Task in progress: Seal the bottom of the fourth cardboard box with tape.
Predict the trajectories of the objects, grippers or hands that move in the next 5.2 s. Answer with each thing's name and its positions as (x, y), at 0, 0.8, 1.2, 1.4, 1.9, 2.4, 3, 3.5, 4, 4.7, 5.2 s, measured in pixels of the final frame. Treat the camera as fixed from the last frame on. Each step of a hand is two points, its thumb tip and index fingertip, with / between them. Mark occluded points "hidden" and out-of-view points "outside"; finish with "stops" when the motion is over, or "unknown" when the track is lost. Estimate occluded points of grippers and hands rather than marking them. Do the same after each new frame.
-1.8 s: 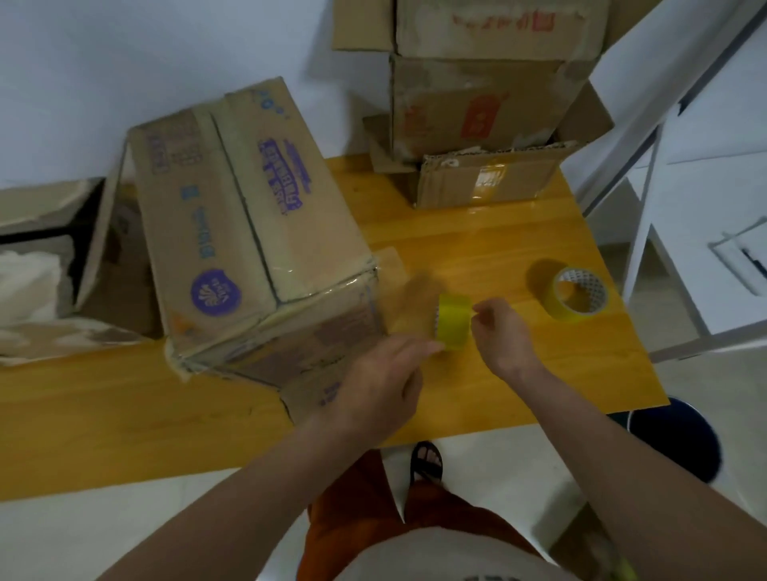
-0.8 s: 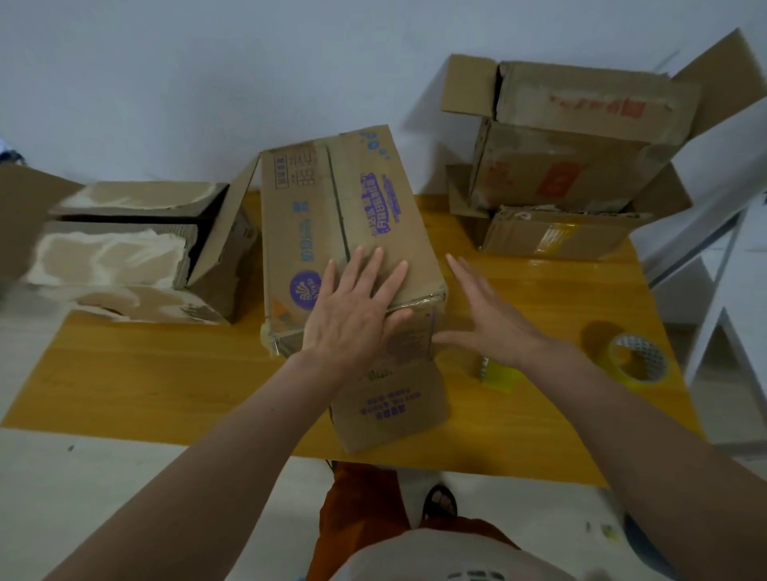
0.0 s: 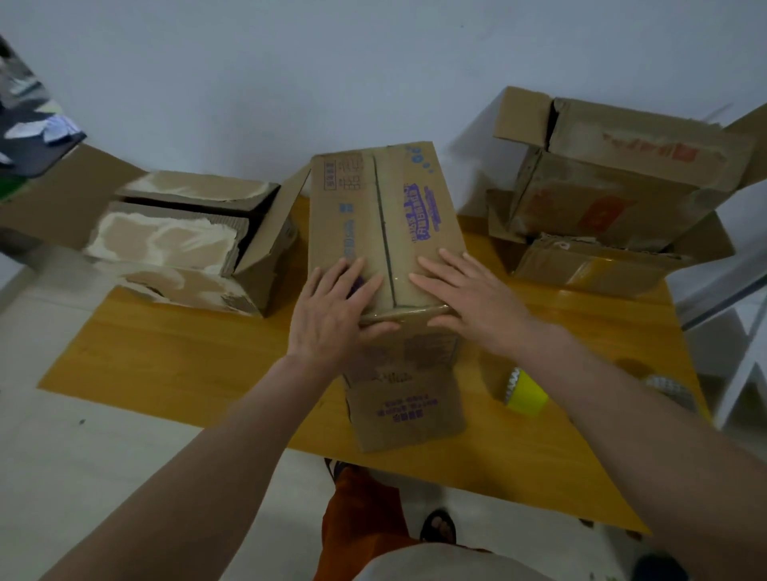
cardboard box with purple print: (386, 264) (394, 265) (400, 263) (401, 262) (397, 255) (377, 282) (327, 304) (297, 343) (348, 321) (482, 244) (404, 241)
left hand: (399, 321)/(375, 273) (328, 361)/(314, 293) (320, 367)/(321, 303) (316, 341)/(323, 296) (344, 277)/(332, 253) (296, 270)/(293, 259) (382, 379)/(362, 297) (191, 390)/(114, 384) (237, 344)/(146, 321) (469, 141)/(409, 176) (338, 185)/(312, 177)
right hand: (421, 321)/(408, 268) (316, 325)/(327, 263) (309, 325)/(329, 262) (314, 329)/(333, 264) (424, 282)/(440, 260) (430, 297)/(443, 290) (431, 244)/(438, 238) (390, 241)/(412, 235) (446, 235)/(440, 248) (581, 260)/(532, 252) (495, 211)/(489, 199)

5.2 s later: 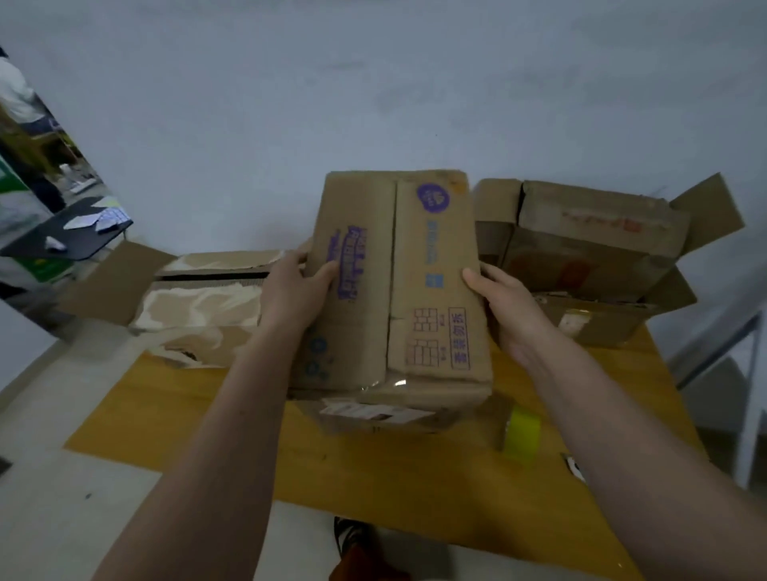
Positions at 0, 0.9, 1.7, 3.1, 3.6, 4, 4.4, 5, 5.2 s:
cardboard box with purple print: (393, 300) (411, 343) stops
bright yellow tape roll: (520, 435) (520, 435) (527, 439) (518, 280) (461, 341) (430, 359) stops
left hand: (336, 258)/(318, 252) (376, 328)/(340, 301) (483, 380)/(471, 332) (467, 309)/(467, 301) (343, 365)/(340, 367) (313, 377)/(319, 383) (319, 381)/(329, 383) (364, 414)/(354, 355) (377, 434)/(361, 365)
right hand: (461, 272)/(458, 263) (469, 328)/(469, 314) (522, 427)/(538, 436) (516, 300)/(518, 284) (481, 335)/(467, 323) (452, 363)/(439, 342) (459, 364)/(456, 355) (448, 358)/(452, 345) (450, 367)/(440, 340)

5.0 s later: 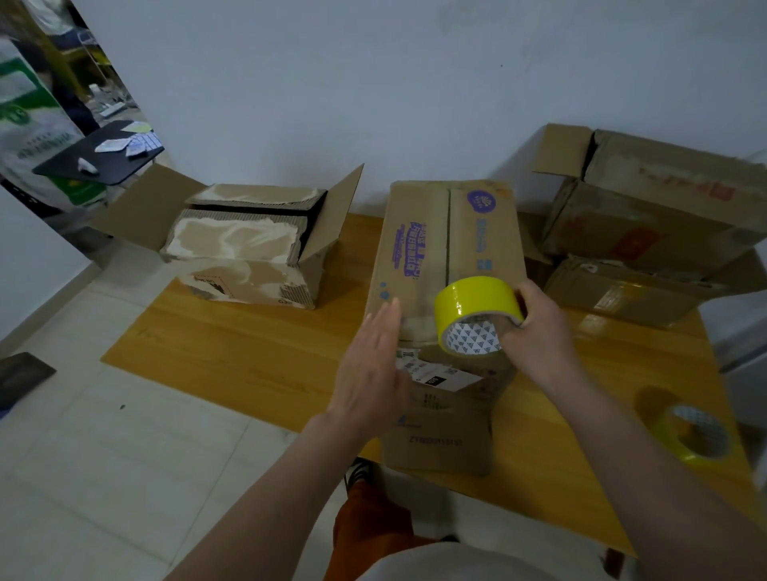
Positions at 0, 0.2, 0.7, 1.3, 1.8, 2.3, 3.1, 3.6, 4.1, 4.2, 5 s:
cardboard box with purple print: (446, 300) (442, 297) (445, 294) (445, 291) (449, 288) (454, 287) (466, 286) (471, 271) stops
bright yellow tape roll: (477, 315) (474, 319) (508, 321) (541, 322) (575, 325) (568, 358) (569, 375) (592, 362) (616, 349) (611, 348) (619, 350)
small white box cutter: (608, 445) (608, 445) (608, 445) (608, 445) (608, 445) (608, 445) (608, 445) (608, 445) (578, 448) (568, 454) (572, 360)
left hand: (395, 362)/(391, 301) (404, 383)/(395, 312) (415, 374)/(419, 304) (438, 358)/(430, 298) (465, 366)/(463, 298) (462, 375)/(466, 304) (558, 355)/(538, 304) (593, 378)/(576, 351) (613, 357)/(607, 345) (620, 353)/(605, 346) (627, 343)/(588, 340)
right hand: (491, 315)/(498, 302) (492, 324)/(484, 295) (524, 321)/(524, 311) (564, 328)/(559, 300) (605, 335)/(592, 306) (591, 359)/(584, 340) (591, 372)/(595, 358) (605, 417)/(620, 381) (597, 464)/(585, 435) (581, 464)/(576, 438) (562, 360)/(563, 345)

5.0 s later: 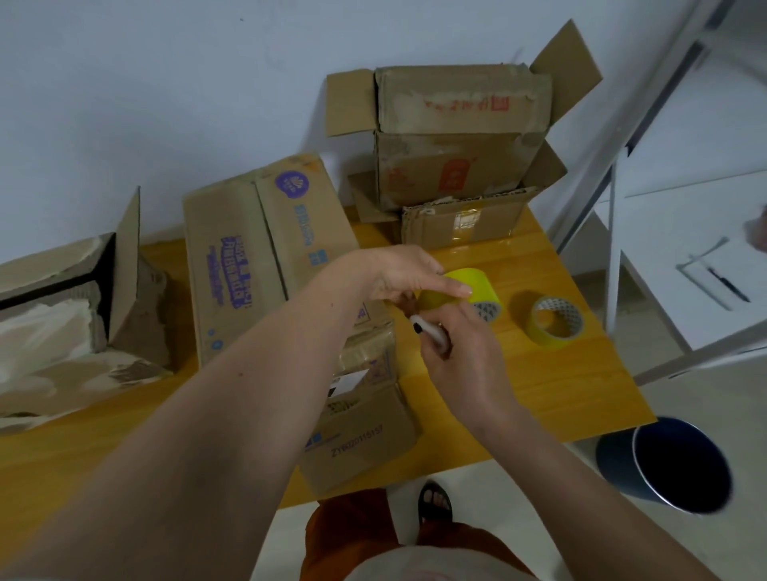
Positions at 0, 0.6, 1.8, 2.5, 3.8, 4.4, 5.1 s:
cardboard box with purple print: (282, 294) (282, 294) (282, 294) (278, 310) (278, 306) (288, 298) (285, 297)
bright yellow tape roll: (470, 296) (491, 267) (451, 365) stops
small white box cutter: (430, 332) (506, 362) hidden (508, 391) stops
left hand: (471, 290)/(445, 294) (504, 281)/(480, 288) (450, 401)/(459, 357) (369, 360)/(363, 308) (311, 354)/(303, 319) (276, 404)/(229, 328) (200, 410)/(218, 357)
right hand: (424, 335)/(418, 320) (515, 366)/(510, 358) (503, 347)/(498, 325) (380, 354)/(369, 332) (326, 355)/(308, 297) (276, 377)/(253, 312) (213, 401)/(211, 321)

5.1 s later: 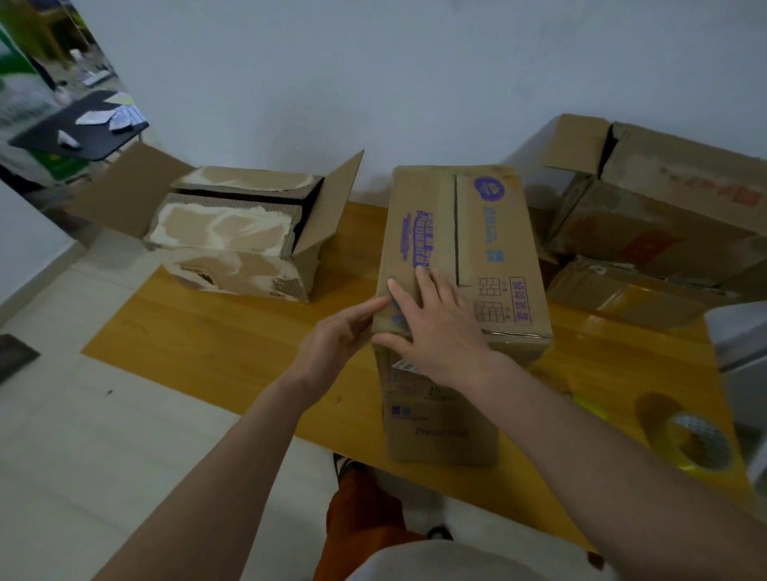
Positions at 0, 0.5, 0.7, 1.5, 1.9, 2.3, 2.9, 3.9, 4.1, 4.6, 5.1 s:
cardboard box with purple print: (461, 281) (461, 279) (461, 280) (460, 283) (460, 283) (459, 285) (455, 286) (451, 283) (418, 272) (412, 278) (448, 260)
left hand: (352, 337)/(387, 303) (376, 352)/(368, 328) (373, 345)/(371, 342) (372, 337)/(370, 340) (382, 350)/(368, 312) (390, 285)/(381, 261) (383, 292)/(393, 283) (383, 278)/(391, 264) (339, 280)/(328, 251) (431, 258)/(395, 236) (377, 349)/(371, 292)
right hand: (375, 333)/(393, 273) (375, 336)/(388, 275) (374, 338)/(389, 277) (375, 339)/(389, 276) (381, 337)/(388, 277) (390, 339)/(388, 280) (532, 322)/(522, 298) (550, 294)/(502, 295) (525, 327)/(522, 338) (490, 329)/(488, 344) (546, 301)/(527, 244)

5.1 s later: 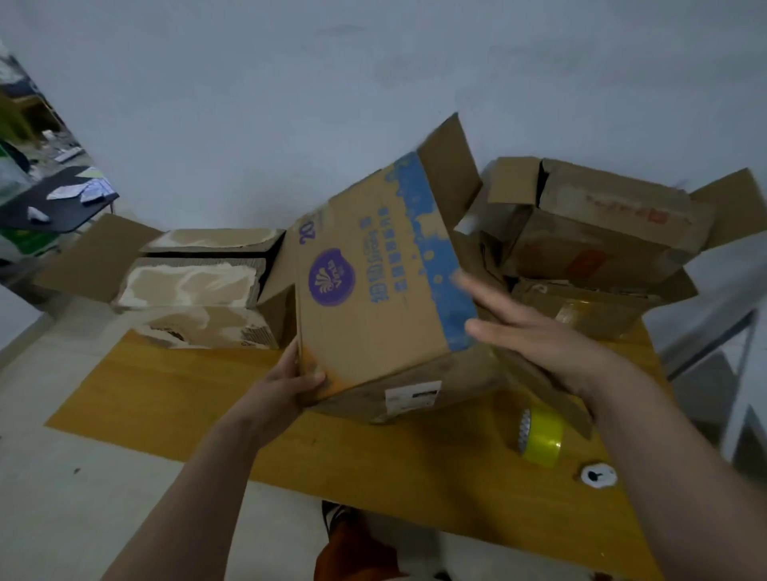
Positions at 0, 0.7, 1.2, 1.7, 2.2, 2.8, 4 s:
cardboard box with purple print: (395, 294) (392, 305) (386, 312) (369, 317) (379, 266) (391, 297) (407, 259)
left hand: (336, 382)/(328, 330) (415, 320)/(380, 276) (374, 330)/(359, 287) (357, 372)/(330, 288) (335, 350)/(278, 263) (305, 293)/(308, 301) (367, 261)/(338, 257)
right hand: (463, 320)/(448, 273) (423, 320)/(418, 288) (480, 392)/(481, 382) (421, 396)/(419, 376) (468, 289)/(465, 291) (465, 307)/(470, 279) (464, 272)/(469, 264)

